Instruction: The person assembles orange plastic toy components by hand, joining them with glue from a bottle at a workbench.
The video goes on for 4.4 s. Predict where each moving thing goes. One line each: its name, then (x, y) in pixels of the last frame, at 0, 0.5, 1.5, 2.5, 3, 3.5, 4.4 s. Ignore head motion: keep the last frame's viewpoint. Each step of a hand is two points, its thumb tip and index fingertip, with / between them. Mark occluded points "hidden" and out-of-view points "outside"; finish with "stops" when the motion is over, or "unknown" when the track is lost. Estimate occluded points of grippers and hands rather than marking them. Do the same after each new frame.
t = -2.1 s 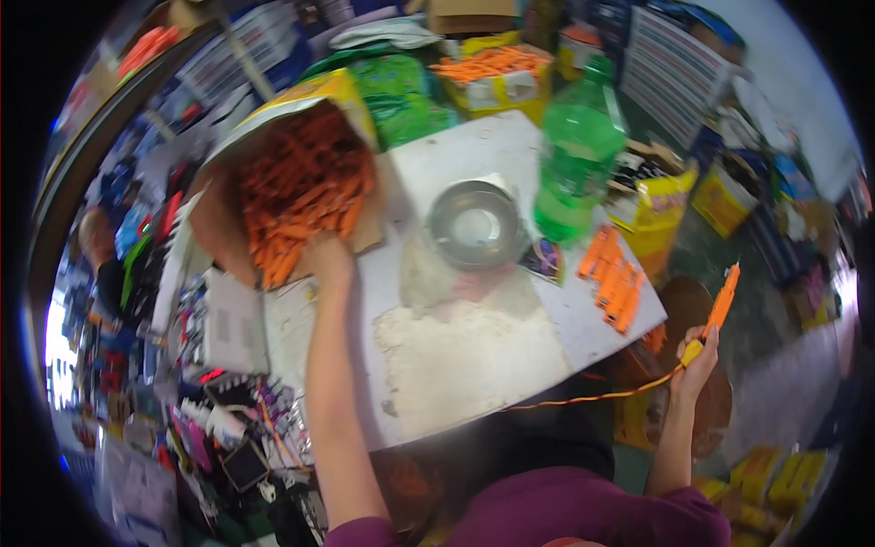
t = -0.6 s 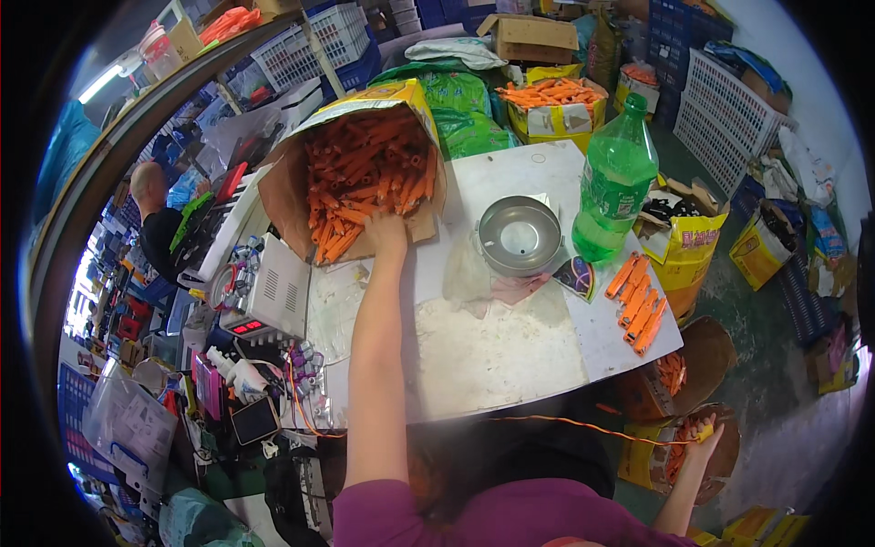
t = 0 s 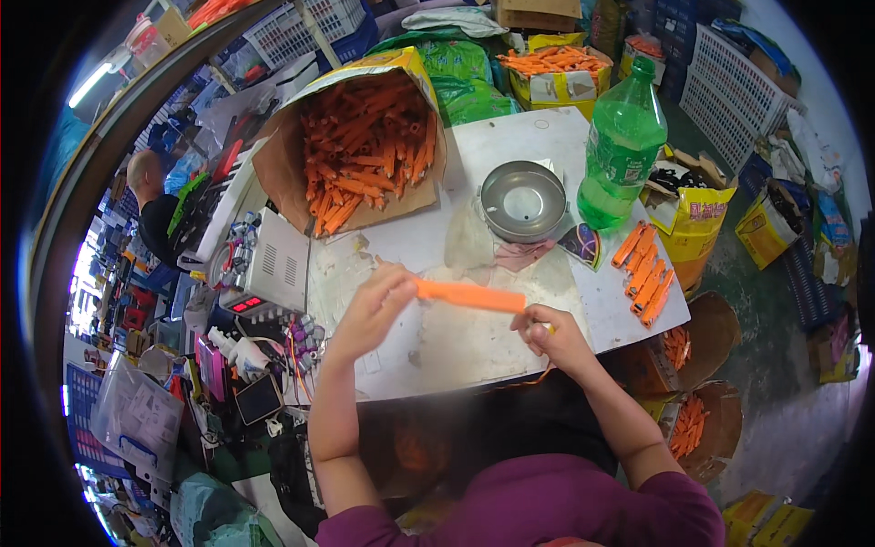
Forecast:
yellow connector plug with twisted wire: (550, 331) (516, 353) (541, 327) (695, 331) (703, 337) (701, 350) (547, 339)
orange plastic tube part: (468, 295) (466, 312) (512, 281) hidden hidden hidden hidden
left hand: (409, 285)/(412, 288) (491, 327)/(474, 295) (450, 308)/(428, 272) unknown
right hand: (523, 332)/(519, 331) (492, 354)/(508, 344) (519, 318)/(533, 318) (714, 315)/(701, 308) (726, 318)/(714, 314) (725, 328)/(714, 328) (535, 309)/(528, 331)

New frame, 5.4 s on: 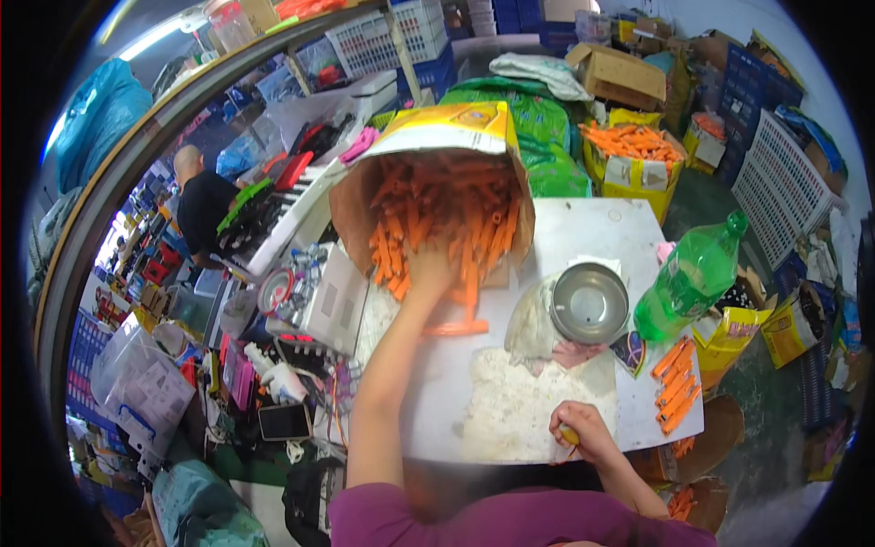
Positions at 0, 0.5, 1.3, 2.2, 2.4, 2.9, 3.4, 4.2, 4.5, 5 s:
yellow connector plug with twisted wire: (569, 436) (573, 444) (556, 452) (603, 399) (601, 399) (592, 401) stops
orange plastic tube part: (455, 328) (474, 344) (515, 420) (596, 359) (594, 360) (585, 362) (589, 358) stops
orange plastic tube part: hidden (492, 302) (492, 302) (490, 298) (507, 291) (486, 421) (529, 416) (525, 416) stops
left hand: (455, 255)/(442, 232) (472, 361)/(467, 345) (511, 420)/(528, 425) (490, 329)/(497, 312) (504, 295)/(510, 287) (478, 414)/(493, 402) (526, 423)/(532, 402) stops
right hand: (560, 411)/(555, 426) (569, 418)/(564, 440) (530, 453)/(545, 443) (593, 388)/(604, 395) (592, 390)/(601, 397) (587, 393)/(596, 401) (587, 387)/(596, 395) stops

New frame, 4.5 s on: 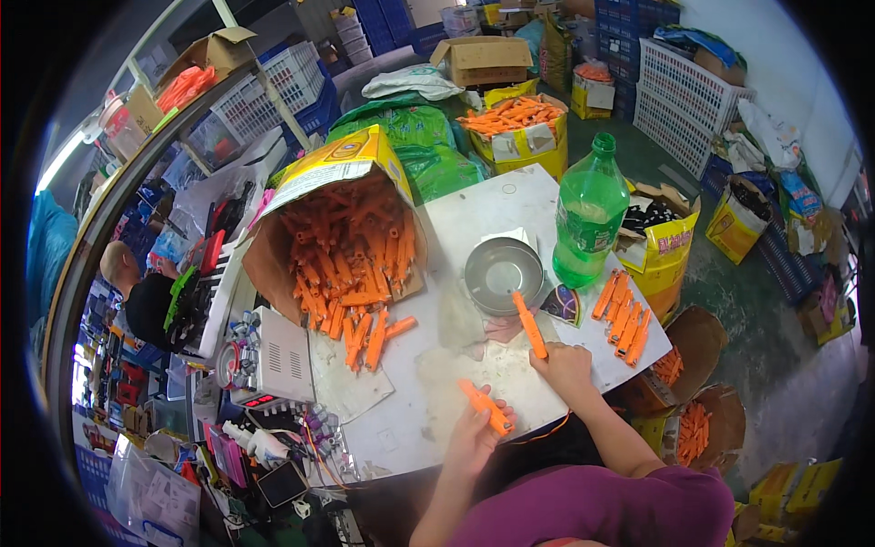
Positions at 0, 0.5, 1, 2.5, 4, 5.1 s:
yellow connector plug with twisted wire: (544, 360) (544, 360) (546, 358) (564, 354) (676, 342) (548, 354)
orange plastic tube part: (485, 408) (485, 408) (481, 412) (537, 321) (711, 300) hidden
orange plastic tube part: (399, 327) (399, 327) (399, 327) (398, 328) (481, 394) (528, 323)
left hand: (485, 412)/(488, 390) (484, 410)/(488, 390) (484, 415)/(487, 393) (393, 340)/(380, 324) (469, 395)/(476, 378) (426, 334)/(403, 309)
right hand: (536, 352)/(548, 359) (532, 355)/(546, 358) (532, 355)/(543, 358) (547, 351)/(561, 351) (697, 320)/(674, 327) (534, 352)/(548, 353)

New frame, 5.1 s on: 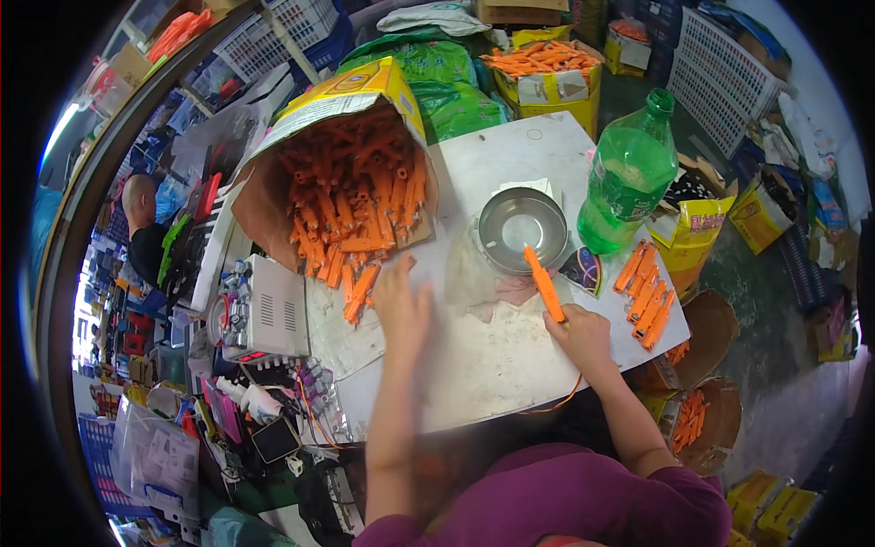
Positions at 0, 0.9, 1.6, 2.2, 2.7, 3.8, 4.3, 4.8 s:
yellow connector plug with twisted wire: (562, 321) (579, 329) (646, 367) (528, 360) (540, 343) (568, 328) (709, 375) (552, 366)
orange plastic tube part: (361, 291) (361, 291) (458, 317) (478, 324) (521, 296) (549, 288) (768, 394) hidden
orange plastic tube part: hidden hidden (364, 291) (364, 291) (364, 291) (419, 348) (487, 326) (507, 321)
left hand: (431, 287)/(408, 258) (415, 299)/(412, 276) (470, 334)/(459, 316) (496, 330)/(468, 299) (484, 320)/(461, 292) (417, 363)/(404, 343) (499, 343)/(498, 318) (531, 332)/(510, 306)
right hand: (547, 317)/(561, 320) (561, 322)/(574, 329) (656, 345)/(642, 351) (502, 358)/(521, 347) (527, 333)/(540, 331) (552, 321)/(564, 324) (724, 361)/(700, 361) (522, 355)/(538, 351)

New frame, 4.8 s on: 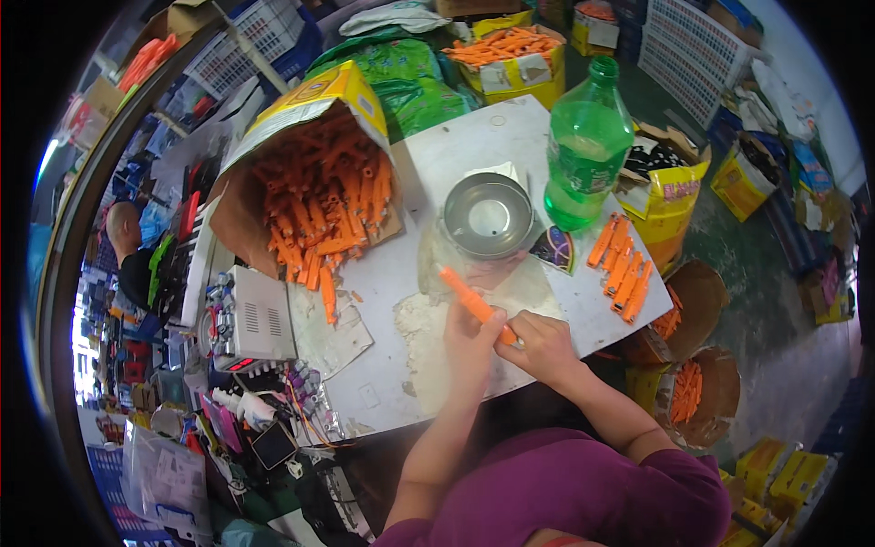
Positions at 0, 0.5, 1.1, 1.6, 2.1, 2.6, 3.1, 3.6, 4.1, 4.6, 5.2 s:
yellow connector plug with twisted wire: (518, 343) (543, 304) (543, 308) (539, 306) (561, 300) (668, 347) (673, 388) (594, 379) stops
orange plastic tube part: (477, 305) (523, 269) (527, 269) (522, 268) (551, 250) (686, 315) hidden hidden hidden hidden hidden
left hand: (502, 314)/(479, 290) (417, 344)/(394, 323) (462, 353)/(459, 341) (458, 353)/(459, 345) (461, 351)/(463, 344) (439, 343)/(443, 335) (437, 337)/(440, 328) (496, 323)/(494, 314) (602, 345)/(596, 354) (591, 341)/(584, 343) (627, 399)/(628, 381)
right hand: (497, 337)/(512, 332) (529, 302)/(545, 306) (532, 301)/(548, 305) (525, 301)/(543, 307) (552, 288)/(553, 294) (686, 317)/(666, 315) (688, 365)/(674, 359) (685, 438)/(683, 430) unknown

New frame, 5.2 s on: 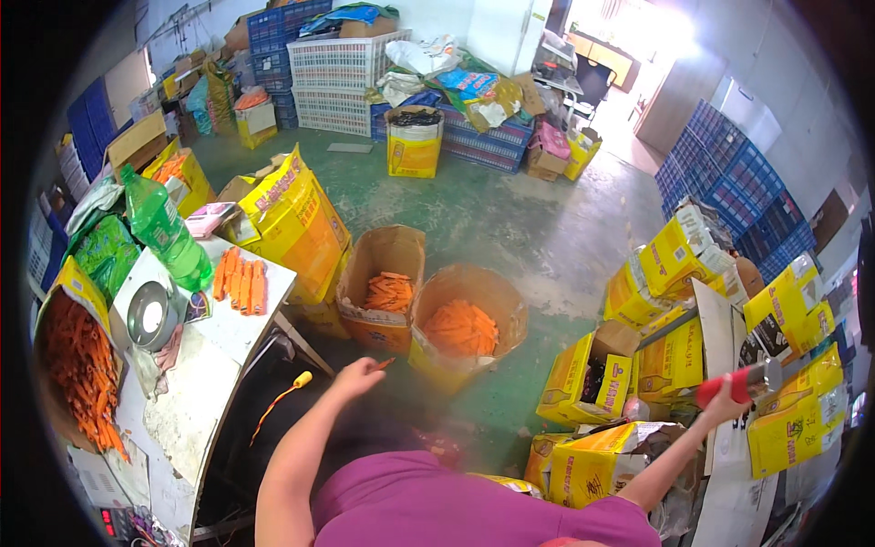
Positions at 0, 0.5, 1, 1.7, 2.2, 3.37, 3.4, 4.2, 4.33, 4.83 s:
red thermos flask: (730, 388) (428, 351) (387, 379) (358, 363) (346, 360) (347, 346) (346, 340) (323, 283) (323, 281) hidden
steel thermos cup lid: (764, 377) (426, 324) (319, 330) (209, 287) (202, 307) (354, 340) (348, 337) (351, 313) stops
left hand: (380, 376)/(373, 363) (471, 393)/(449, 333) (453, 423)/(450, 379) (431, 405)/(416, 362) (417, 400)/(404, 358) (404, 387)/(392, 347) (401, 383)/(392, 343) (346, 307)/(370, 291) (346, 305)/(370, 290) unknown
right hand: (727, 374)/(744, 382) (450, 385)/(472, 352) (474, 412)/(462, 362) (500, 382)/(506, 348) (436, 409)/(460, 353) (483, 408)/(493, 369) (473, 409)/(485, 366) (401, 371)/(430, 323) (398, 369)/(427, 326) (397, 369)/(423, 326)

